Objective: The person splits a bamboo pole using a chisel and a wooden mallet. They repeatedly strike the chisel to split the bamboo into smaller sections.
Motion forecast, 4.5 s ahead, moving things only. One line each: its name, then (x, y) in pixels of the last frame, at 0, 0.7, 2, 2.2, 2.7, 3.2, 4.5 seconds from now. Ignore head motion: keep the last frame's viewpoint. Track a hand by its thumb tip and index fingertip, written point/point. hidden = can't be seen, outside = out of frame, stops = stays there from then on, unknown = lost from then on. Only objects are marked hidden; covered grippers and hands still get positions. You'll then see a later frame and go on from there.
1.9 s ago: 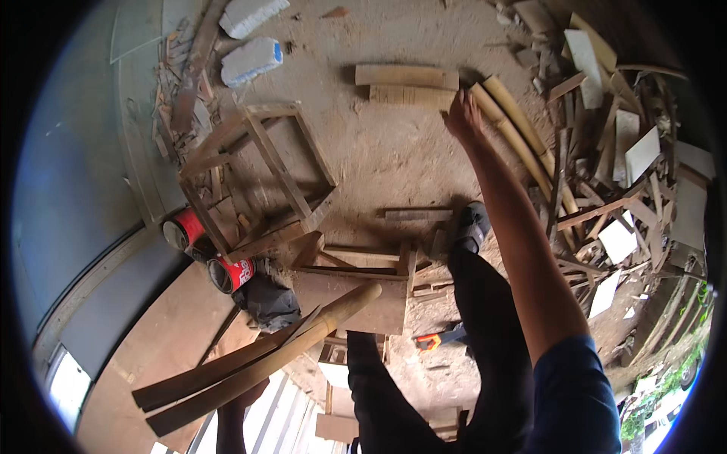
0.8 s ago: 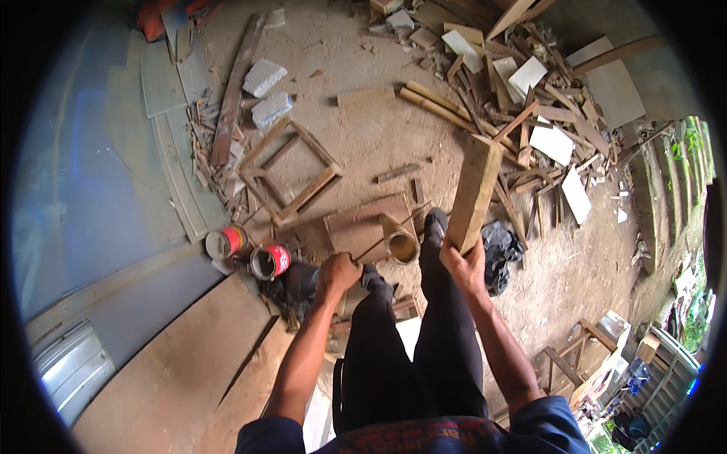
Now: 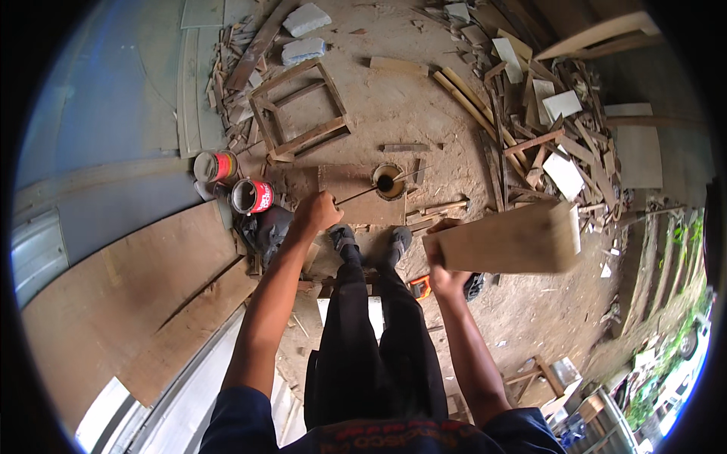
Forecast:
split bamboo pole: (389, 182) (410, 171) (406, 181) (399, 172) (407, 150) (419, 147) (400, 185)
machete with wooden handle: (361, 193) (371, 190) (365, 201) (354, 201) (361, 177) (363, 183) (369, 198)
thick wooden block mallet: (505, 241) (475, 212) (437, 257) (392, 231) (557, 208) (444, 194) (459, 328)
left hand: (338, 210)/(329, 205) (343, 210)/(337, 208) (342, 220)/(342, 216) (335, 214)/(331, 210) (339, 190)/(335, 185) (347, 180)/(340, 174) (343, 215)/(335, 193)
right hand: (424, 245)/(430, 234) (439, 259)/(440, 251) (382, 269)/(389, 257) (404, 273)/(412, 260) (453, 206)/(476, 183) (440, 231)/(447, 217) (426, 278)/(452, 274)

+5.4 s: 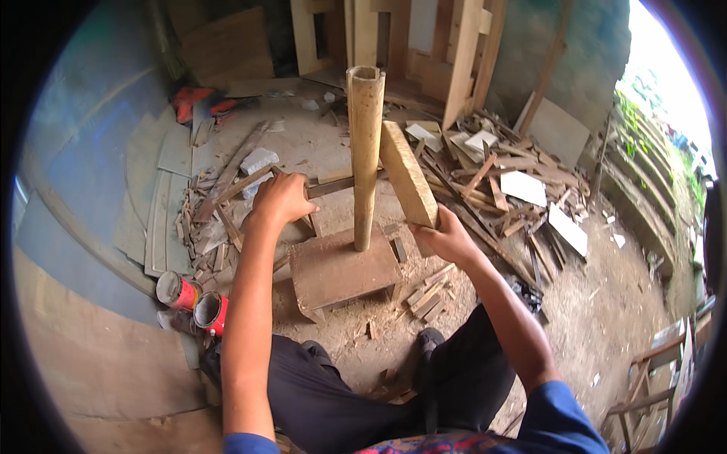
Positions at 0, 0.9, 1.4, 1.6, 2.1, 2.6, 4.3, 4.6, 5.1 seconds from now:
split bamboo pole: (365, 159) (357, 158) (358, 147) (356, 157) (354, 156) (360, 158) (349, 147) (350, 166) (345, 143)
machete with wooden handle: (336, 185) (331, 181) (320, 191) (327, 185) (331, 185) (333, 189) (323, 190) (321, 190) (308, 200)
thick wooden block mallet: (409, 179) (459, 119) (330, 179) (376, 94) (444, 99) (412, 146) (318, 160) (357, 130) (323, 205)
left hand: (317, 209)/(300, 192) (297, 213)/(279, 203) (286, 217)/(280, 209) (294, 216)/(278, 206) (296, 216)/(280, 206) (298, 215)/(280, 208) (292, 219)/(274, 211) (290, 221)/(275, 213) (288, 225)/(272, 217)
right hand: (419, 222)/(426, 208) (371, 218)/(384, 177) (367, 230)/(382, 218) (370, 187)/(398, 154) (407, 179)/(426, 157) (423, 196)/(435, 169) (369, 214)/(386, 189) (360, 212)/(373, 181) (363, 250)/(373, 231)

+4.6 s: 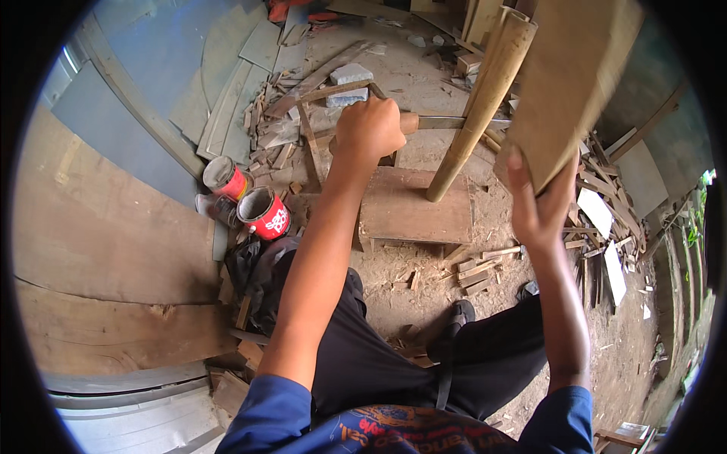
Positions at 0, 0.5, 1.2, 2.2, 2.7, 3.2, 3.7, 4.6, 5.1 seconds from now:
split bamboo pole: (479, 111) (479, 87) (441, 112) (454, 102) (449, 103) (477, 104) (470, 109) (453, 95) (465, 92)
machete with wooden handle: (441, 121) (421, 126) (406, 124) (421, 102) (420, 95) (446, 105) (443, 101) (430, 95) (436, 104)
thick wooden block mallet: (570, 85) (454, 138) (518, 224) (503, 295) stops
claw hammer with wooden handle: (500, 252) (500, 252) (500, 252) (500, 252) (500, 252) (500, 252) (500, 252) (544, 248) (543, 253)
left hand: (396, 140)/(380, 126) (391, 143)/(373, 130) (380, 154)/(356, 137) (406, 118)/(382, 104) (395, 113)/(379, 107) (422, 118)/(410, 109) (423, 118)/(411, 108) (412, 117)/(401, 109) (419, 124)/(407, 116)
right hand: (503, 162)/(519, 137) (466, 199)/(478, 184) (496, 236)/(497, 241) (500, 274)/(510, 284) (606, 183)/(597, 183) (526, 328)/(524, 336) (479, 301)/(482, 305) (474, 254)/(485, 265) (510, 247)/(504, 252)

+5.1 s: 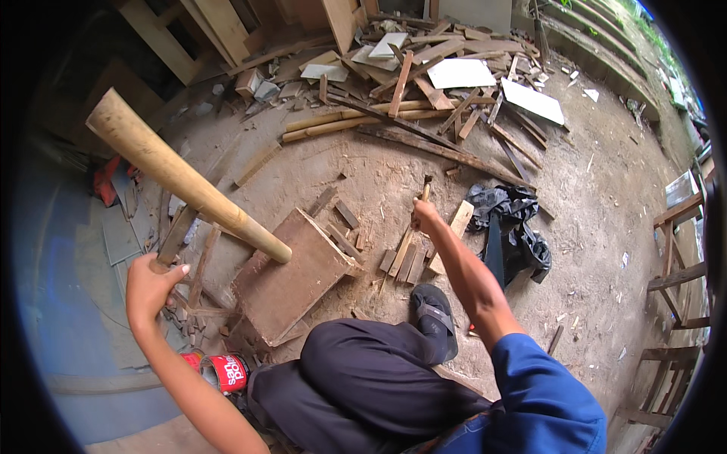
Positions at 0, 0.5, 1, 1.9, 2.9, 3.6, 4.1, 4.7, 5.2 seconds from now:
split bamboo pole: (187, 184) (193, 191) (173, 229) (190, 203) (205, 198) (212, 197) (214, 206) (197, 201) (190, 203)
machete with wooden handle: (179, 229) (193, 242) (194, 278) (209, 273) (220, 276) (224, 272) (222, 277) (209, 273) (207, 265)
claw hammer with wooden handle: (416, 218) (340, 96) (362, 167) (275, 182) (284, 243) (295, 191) (313, 176) (285, 232) (283, 211)
left hand: (186, 265)/(174, 270) (199, 285)/(182, 283) (206, 317)/(191, 310) (216, 315)/(198, 311) (222, 317)/(202, 311) (226, 316)/(205, 311) (220, 320)/(201, 311) (211, 315)/(193, 305) (210, 310)/(193, 305)
right hand: (416, 197)/(414, 207) (351, 129)/(352, 152) (366, 185)/(372, 202) (330, 278)/(350, 267) (337, 282)/(357, 275) (335, 270)/(353, 259) (354, 262)/(368, 258) (343, 278)/(359, 272) (332, 268)/(351, 259)

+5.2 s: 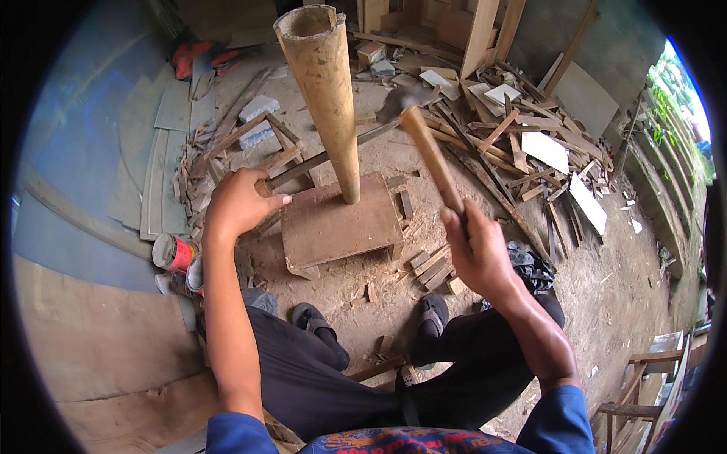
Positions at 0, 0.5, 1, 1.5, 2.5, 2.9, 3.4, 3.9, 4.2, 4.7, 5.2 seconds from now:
split bamboo pole: (332, 108) (335, 107) (339, 108) (346, 110) (358, 110) (375, 124) (343, 111) (346, 113) (337, 112) (360, 100) (357, 106)
machete with wooden handle: (309, 165) (309, 164) (310, 167) (315, 167) (319, 169) (325, 175) (312, 168) (312, 169) (308, 167) (308, 149) (311, 149)
claw hammer with wooden handle: (432, 159) (447, 120) (429, 146) (426, 160) (447, 130) (452, 149) (429, 161) (456, 135) (438, 154) (360, 215) (373, 150)
left hand: (286, 202)/(266, 189) (287, 201)/(265, 190) (288, 204)/(267, 187) (290, 201)/(270, 183) (294, 202)/(273, 194) (295, 205)/(277, 193) (284, 198)/(263, 192) (285, 203)/(264, 194) (284, 200)/(263, 194) (284, 185)/(266, 175) (288, 186)/(267, 169)
right hand: (445, 216)/(453, 220) (446, 197)/(452, 200) (436, 210)/(444, 213) (438, 209)/(446, 215) (437, 202)/(445, 206) (447, 217)/(455, 218) (438, 219)/(446, 225) (444, 206)/(448, 215) (436, 214)/(441, 223) (391, 273)/(403, 265) (391, 220)/(408, 224)

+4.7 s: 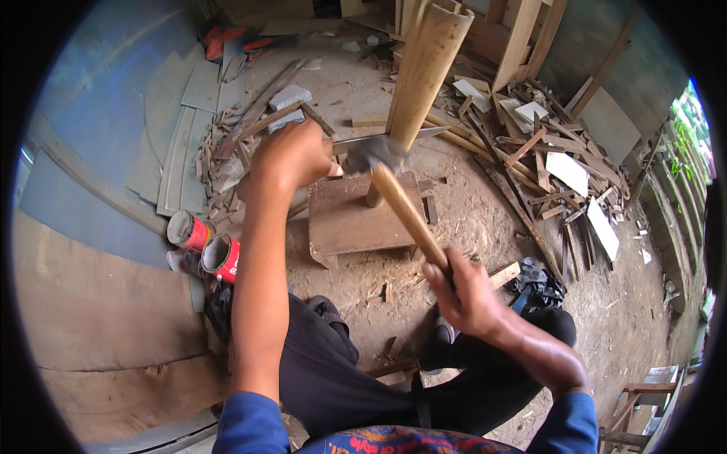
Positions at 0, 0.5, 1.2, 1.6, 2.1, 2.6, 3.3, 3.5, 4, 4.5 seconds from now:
split bamboo pole: (415, 102) (412, 107) (395, 121) (396, 122) (400, 94) (387, 117) (395, 115) (407, 102) (381, 101) (420, 103)
machete with wooden handle: (358, 142) (361, 142) (356, 136) (357, 137) (352, 141) (349, 136) (353, 142) (353, 146) (342, 144) (364, 146)
claw hammer with wooden handle: (407, 213) (429, 151) (418, 126) (413, 110) (410, 158) (416, 134) (416, 144) (403, 165) (404, 151) (412, 165)
left hand: (330, 174)/(311, 162) (334, 176)/(312, 156) (311, 156)/(313, 150) (312, 158)/(314, 151) (312, 158)/(313, 152) (317, 163)/(305, 152) (328, 168)/(307, 154) (328, 173)/(308, 159) (316, 173)/(299, 161) (328, 169)/(318, 160)
right hand: (431, 274)/(442, 267) (440, 221)/(453, 227) (432, 192)/(440, 214) (426, 191)/(441, 207) (427, 208)/(442, 221) (423, 202)/(432, 224) (429, 210)/(440, 225) (418, 214)/(429, 230) (422, 213)/(438, 230) (421, 228)/(433, 242)

